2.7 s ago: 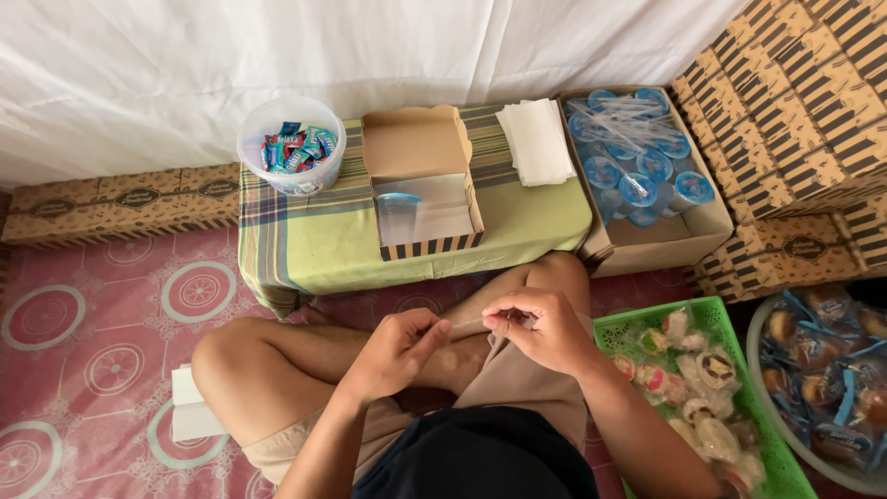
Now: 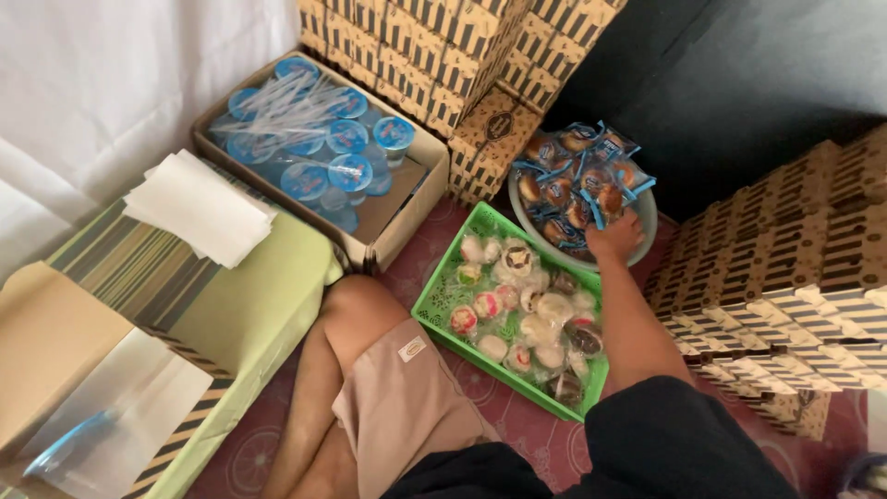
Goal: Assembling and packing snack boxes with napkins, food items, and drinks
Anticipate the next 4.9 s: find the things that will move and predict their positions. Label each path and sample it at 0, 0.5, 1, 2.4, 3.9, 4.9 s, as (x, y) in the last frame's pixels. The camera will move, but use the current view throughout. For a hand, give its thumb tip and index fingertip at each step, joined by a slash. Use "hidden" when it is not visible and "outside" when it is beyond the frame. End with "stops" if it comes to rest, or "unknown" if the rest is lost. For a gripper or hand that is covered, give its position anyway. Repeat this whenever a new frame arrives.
blue Susu Vanila bun packet: hidden (604, 194) (543, 207) outside outside outside
right hand: (590, 225)/(627, 211) (578, 216)/(621, 194) (557, 226)/(566, 226) (309, 487)/(305, 481) (302, 492)/(294, 487) (329, 497)/(316, 488)

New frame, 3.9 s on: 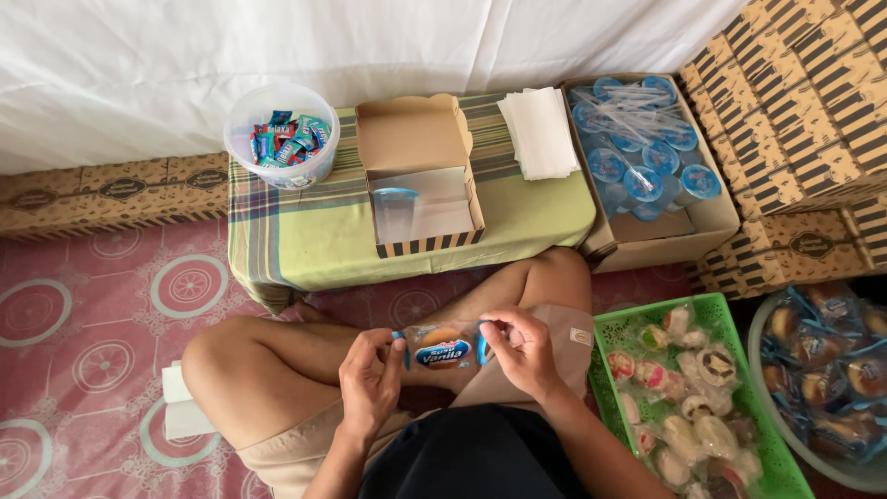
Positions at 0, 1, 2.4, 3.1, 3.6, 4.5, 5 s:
blue Susu Vanila bun packet: (442, 349) (436, 343) (445, 311) (441, 336) (444, 329) (440, 205) (442, 210)
left hand: (397, 342)/(396, 344) (391, 329)/(390, 329) (408, 349)/(408, 334) (406, 337)/(409, 338) (403, 330)/(405, 332) (412, 212)/(404, 202) (429, 231)/(418, 203)
right hand: (485, 326)/(483, 319) (468, 356)/(461, 345) (491, 325)/(490, 326) (479, 325)/(479, 329) (486, 315)/(484, 325) (470, 193)/(478, 194) (473, 194)/(470, 186)

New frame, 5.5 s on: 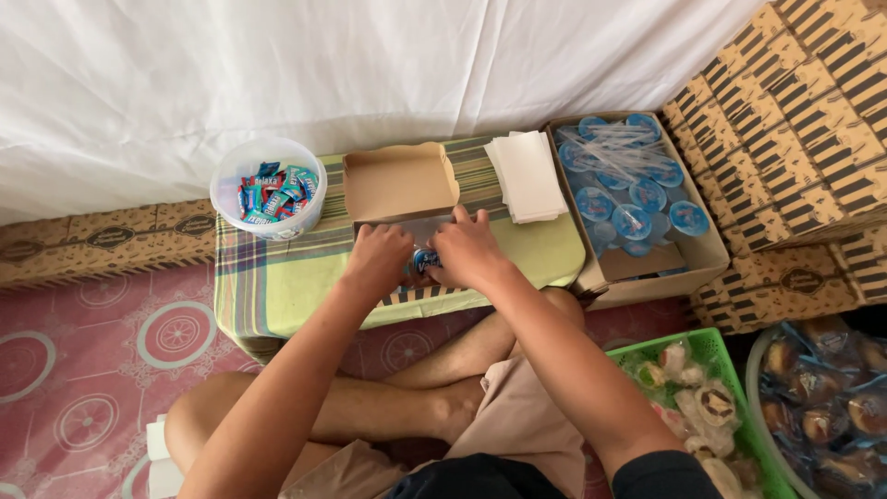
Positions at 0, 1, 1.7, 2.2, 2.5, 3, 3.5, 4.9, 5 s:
pale cake in clear wrapper: (719, 478) (719, 478) (719, 478) (719, 478) (719, 478) (719, 478) (719, 478) (603, 392) (543, 391)
left hand: (406, 281)/(402, 246) (395, 281)/(385, 242) (429, 286)/(416, 249) (429, 284)/(414, 249) (426, 289)/(415, 253) (387, 296)/(357, 269) (380, 381)/(364, 358) (468, 407)/(468, 381) (474, 403)/(477, 374)
right hand: (433, 272)/(440, 254) (441, 276)/(412, 259) (460, 273)/(442, 243) (466, 267)/(444, 242) (468, 268)/(438, 240) (461, 291)/(466, 265) (660, 370)/(673, 359) (631, 408)/(613, 392) (574, 399)/(553, 373)

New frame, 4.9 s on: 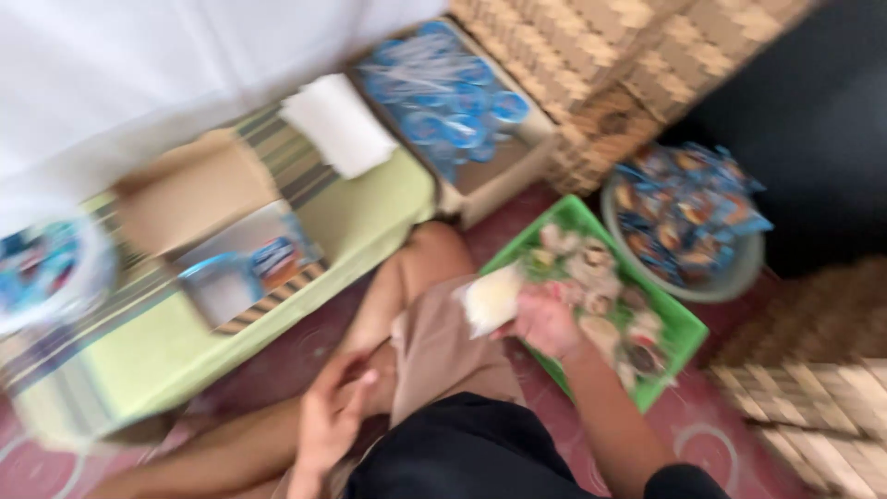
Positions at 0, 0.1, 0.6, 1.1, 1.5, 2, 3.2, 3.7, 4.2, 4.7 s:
pale cake in clear wrapper: (492, 299) (437, 327) (356, 403) (345, 398) (337, 384) (331, 404) (329, 410) (313, 428) (302, 421) (305, 438)
left hand: (373, 378)/(367, 353) (369, 374)/(365, 345) (336, 412)/(331, 395) (294, 413)/(303, 414) (295, 409)/(305, 415) (302, 416)/(299, 396) (283, 419)/(289, 419) (270, 440)/(285, 437) (261, 440)/(278, 438) (266, 453)/(280, 444)
right hand: (520, 301)/(501, 295) (466, 319)/(442, 306) (383, 390)/(376, 369) (405, 367)/(405, 363) (384, 355)/(367, 348) (361, 375)/(356, 376) (347, 426)/(334, 380) (346, 395)/(344, 376) (343, 383)/(347, 385) (337, 403)/(341, 402)

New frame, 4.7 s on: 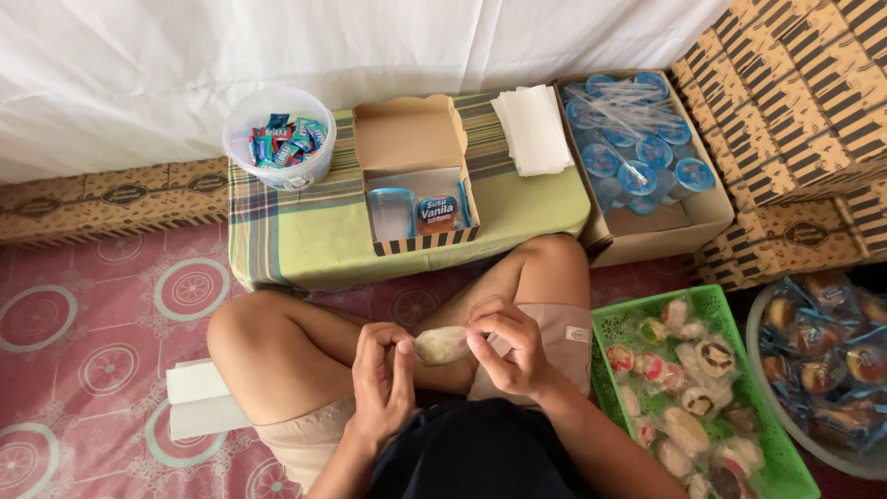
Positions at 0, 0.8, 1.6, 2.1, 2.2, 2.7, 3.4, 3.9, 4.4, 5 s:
pale cake in clear wrapper: (441, 345) (440, 360) (428, 331) (435, 335) (438, 340) (422, 324) (438, 330) stops
left hand: (400, 343)/(407, 344) (402, 357)/(405, 350) (389, 323)/(391, 324) (381, 332)/(392, 319) (394, 328)/(395, 312) (370, 323)/(380, 333) (403, 322)/(404, 314) (411, 323)/(408, 322) (415, 337)/(407, 334) (419, 334)/(415, 337)
right hand: (471, 334)/(469, 336) (460, 345)/(456, 346) (463, 331)/(462, 324) (470, 318)/(469, 319) (465, 320)/(463, 325) (454, 350)/(452, 317) (470, 323)/(464, 322) (467, 326)/(464, 320) (472, 313)/(471, 316) (465, 325)/(468, 321)

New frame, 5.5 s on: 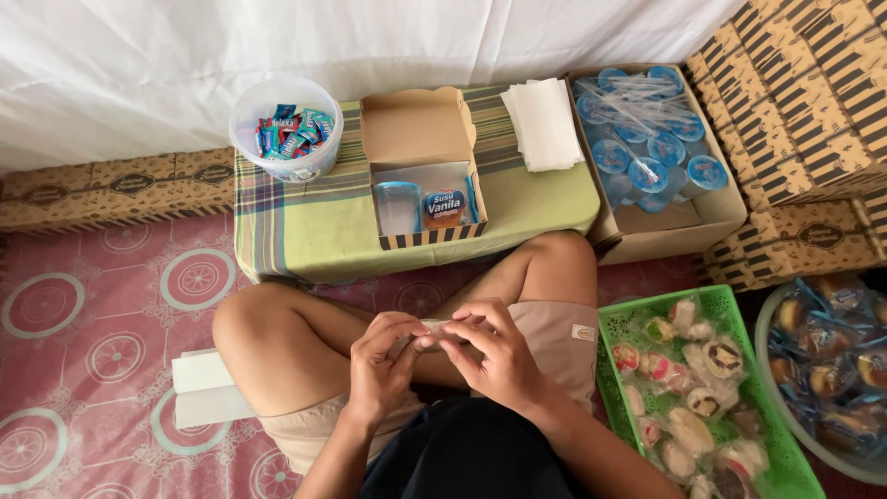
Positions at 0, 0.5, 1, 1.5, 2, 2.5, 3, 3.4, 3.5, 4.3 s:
left hand: (431, 337)/(428, 332) (433, 339)/(429, 335) (449, 369)/(438, 320) (443, 369)/(431, 326) (446, 369)/(433, 330) (394, 326)/(394, 322) (403, 324)/(399, 322) (393, 326)/(388, 324) (402, 333)/(398, 330) (380, 334)/(390, 298)
right hand: (444, 340)/(444, 325) (443, 340)/(446, 333) (447, 340)/(451, 343) (452, 338)/(456, 342) (449, 334)/(471, 317) (469, 316)/(467, 305) (470, 321)/(467, 315) (464, 317)/(467, 319) stops

